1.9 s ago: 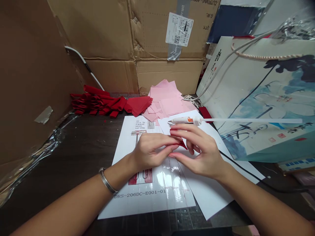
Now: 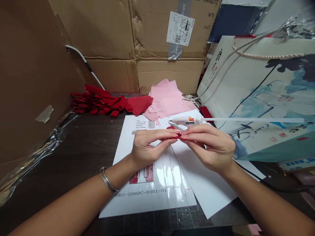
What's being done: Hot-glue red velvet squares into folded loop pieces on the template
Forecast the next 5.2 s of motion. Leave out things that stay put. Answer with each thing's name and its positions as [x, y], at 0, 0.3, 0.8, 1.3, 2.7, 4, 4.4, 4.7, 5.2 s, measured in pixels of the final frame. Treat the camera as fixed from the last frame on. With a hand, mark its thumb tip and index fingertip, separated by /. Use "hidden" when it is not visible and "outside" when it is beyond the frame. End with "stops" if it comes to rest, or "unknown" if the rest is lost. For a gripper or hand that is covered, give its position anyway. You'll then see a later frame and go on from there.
folded red velvet loop piece: [177, 134] [179, 136] [170, 136] [173, 138] [166, 126] [172, 135] [174, 134] stops
left hand: [176, 141]/[183, 137] [175, 141]/[184, 139] [172, 136]/[180, 137] [174, 137]/[179, 138] [167, 126]/[169, 124] [174, 138]/[178, 136] [173, 134]/[178, 134] [174, 137]/[178, 134] [176, 140]/[179, 136]
right hand: [186, 137]/[181, 140] [185, 137]/[180, 138] [180, 139]/[179, 131] [180, 140]/[179, 138] [184, 129]/[177, 130] [183, 138]/[176, 137] [183, 136]/[178, 135] [183, 136]/[177, 136] [182, 137]/[177, 137]

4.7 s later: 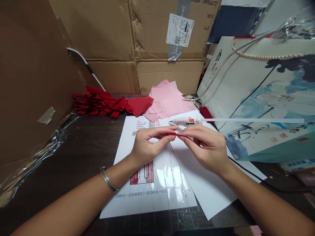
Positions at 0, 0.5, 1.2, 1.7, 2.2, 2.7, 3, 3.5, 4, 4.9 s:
folded red velvet loop piece: [175, 134] [176, 136] [174, 138] [176, 137] [178, 135] [178, 124] [179, 124] [178, 126] [185, 130] [182, 132]
left hand: [174, 137]/[178, 135] [176, 140]/[179, 136] [174, 138]/[181, 138] [175, 138]/[181, 139] [176, 138]/[180, 138] [174, 143]/[181, 140] [175, 137]/[174, 141] [176, 139]/[175, 139] [175, 143]/[176, 141] [172, 132]/[173, 134]
right hand: [182, 137]/[177, 136] [182, 138]/[177, 138] [182, 138]/[175, 139] [183, 140]/[179, 141] [183, 138]/[179, 139] [179, 135]/[179, 145] [178, 138]/[176, 142] [174, 143]/[174, 138] [176, 136]/[176, 135] [180, 131]/[189, 141]

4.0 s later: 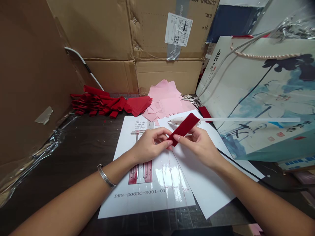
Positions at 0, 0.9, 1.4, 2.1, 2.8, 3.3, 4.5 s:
folded red velvet loop piece: [183, 130] [180, 132] [178, 130] [178, 125] [168, 131] [164, 135] [120, 94]
left hand: [173, 143]/[175, 141] [170, 132]/[171, 134] [167, 126]/[168, 129] [167, 127]/[165, 128] [165, 124]/[163, 126] [167, 127]/[165, 127] [123, 95]/[120, 95]
right hand: [175, 135]/[174, 135] [179, 131]/[187, 141] [182, 128]/[181, 127] [184, 126]/[183, 126] [175, 134]/[176, 140] [169, 144]/[170, 153] [168, 140]/[166, 141]

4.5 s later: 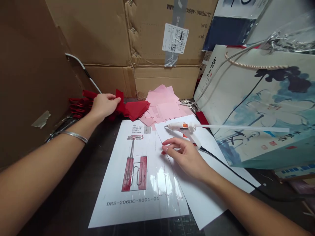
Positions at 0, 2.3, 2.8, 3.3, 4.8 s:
folded red velvet loop piece: [119, 98] [95, 96] stops

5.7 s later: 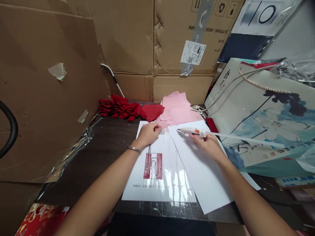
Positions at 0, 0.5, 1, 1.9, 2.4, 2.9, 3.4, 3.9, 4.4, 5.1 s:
red velvet square: [153, 111] [153, 111] [153, 111] [154, 110] [151, 102] [165, 132] [164, 137] [168, 135] [170, 132] [164, 136]
left hand: [160, 128]/[159, 132] [151, 120]/[149, 118] [143, 114]/[140, 111] [152, 114]/[152, 114] [146, 101]/[147, 103] [163, 119]/[162, 121] [165, 128]/[165, 129] [159, 118]/[160, 118] [165, 128]/[161, 120] [158, 131]/[160, 129]
right hand: [190, 135]/[189, 135] [191, 137]/[194, 140] [194, 141]/[213, 150] [181, 162]/[198, 167] [180, 158]/[195, 163] [171, 138]/[171, 134] [169, 140]/[170, 127] [166, 136]/[169, 129] [176, 134]/[175, 137] [176, 134]/[174, 135]

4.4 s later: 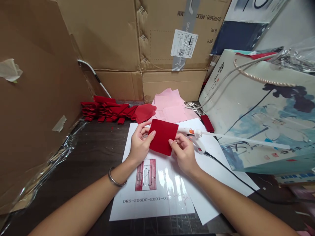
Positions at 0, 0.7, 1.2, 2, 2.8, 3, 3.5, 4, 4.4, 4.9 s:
red velvet square: [163, 137] [157, 141] [161, 142] [158, 143] [163, 141] [162, 141] [155, 145] [154, 145] [156, 144] [155, 137]
left hand: [156, 132]/[152, 124] [149, 136]/[151, 133] [154, 131]/[153, 127] [158, 135]/[151, 123] [160, 140]/[162, 139] [158, 140]/[159, 144] [154, 145]/[145, 151] [149, 142]/[145, 147] [152, 141]/[149, 141] [152, 134]/[152, 128]
right hand: [169, 139]/[169, 142] [169, 139]/[168, 140] [167, 139]/[168, 138] [165, 141]/[166, 139] [169, 137]/[165, 136] [168, 138]/[166, 133] [162, 150]/[155, 143] [158, 154]/[153, 146] [164, 150]/[159, 139] [165, 141]/[160, 138]

